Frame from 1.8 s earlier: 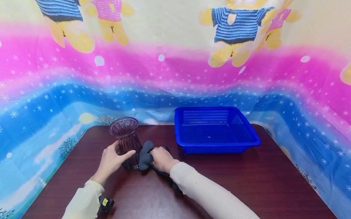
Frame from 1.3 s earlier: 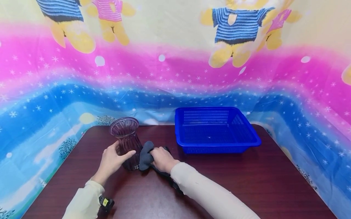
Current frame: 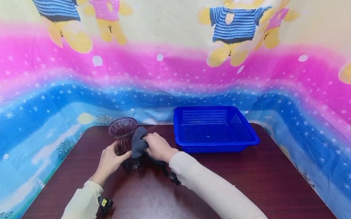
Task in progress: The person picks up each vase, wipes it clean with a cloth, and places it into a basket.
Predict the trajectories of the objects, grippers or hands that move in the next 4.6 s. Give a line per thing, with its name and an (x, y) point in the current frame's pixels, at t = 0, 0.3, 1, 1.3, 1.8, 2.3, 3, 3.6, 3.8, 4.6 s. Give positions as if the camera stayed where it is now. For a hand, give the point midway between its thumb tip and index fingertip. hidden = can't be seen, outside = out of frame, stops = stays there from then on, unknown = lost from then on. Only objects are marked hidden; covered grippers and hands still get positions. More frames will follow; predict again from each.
dark gray cloth: (140, 144) (139, 141) (140, 144) (141, 147) (143, 153) (145, 156) stops
right hand: (146, 148) (145, 145) (146, 149) (148, 152) (151, 158) (153, 162) stops

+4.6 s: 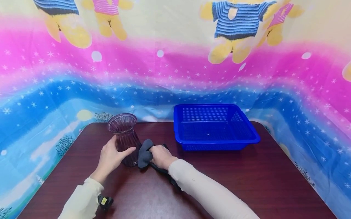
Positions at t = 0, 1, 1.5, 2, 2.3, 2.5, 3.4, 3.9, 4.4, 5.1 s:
dark gray cloth: (146, 155) (146, 154) (146, 154) (142, 147) (140, 142) (139, 139) (141, 145) (144, 152) stops
right hand: (152, 160) (152, 160) (152, 160) (148, 153) (146, 148) (145, 145) (148, 152) (152, 159) (152, 160) (151, 158)

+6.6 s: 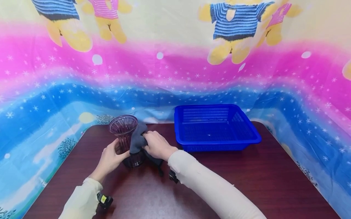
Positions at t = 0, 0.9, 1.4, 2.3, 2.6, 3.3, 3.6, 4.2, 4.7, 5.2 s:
dark gray cloth: (139, 140) (144, 151) (145, 154) (145, 155) (145, 154) (142, 147) (140, 144) (138, 140) (140, 143) (143, 149)
right hand: (144, 145) (151, 156) (153, 159) (153, 160) (152, 159) (149, 152) (147, 148) (144, 143) (147, 148) (150, 153)

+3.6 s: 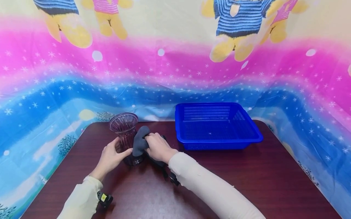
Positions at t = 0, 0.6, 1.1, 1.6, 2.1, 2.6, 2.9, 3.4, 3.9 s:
dark gray cloth: (141, 142) (139, 138) (141, 141) (143, 147) (146, 152) (146, 153) (146, 153) (146, 152) (144, 149)
right hand: (148, 147) (145, 142) (147, 146) (151, 152) (153, 157) (154, 158) (153, 158) (153, 157) (151, 154)

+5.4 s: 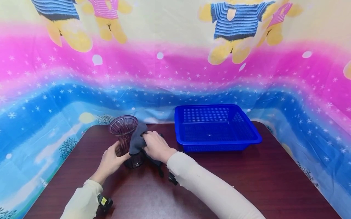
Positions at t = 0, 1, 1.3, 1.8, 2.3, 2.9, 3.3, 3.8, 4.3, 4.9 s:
dark gray cloth: (138, 140) (144, 152) (145, 154) (145, 154) (146, 154) (143, 151) (141, 146) (139, 141) (138, 140) (140, 143)
right hand: (145, 144) (151, 158) (153, 160) (153, 160) (153, 161) (150, 156) (148, 151) (145, 146) (144, 144) (147, 148)

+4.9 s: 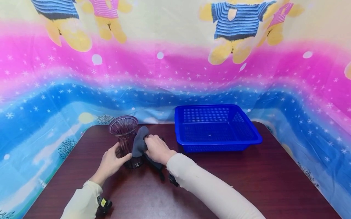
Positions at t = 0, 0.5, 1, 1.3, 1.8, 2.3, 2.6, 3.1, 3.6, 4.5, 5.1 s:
dark gray cloth: (140, 144) (142, 147) (143, 150) (144, 152) (146, 154) stops
right hand: (147, 149) (149, 152) (151, 155) (152, 158) (154, 160) stops

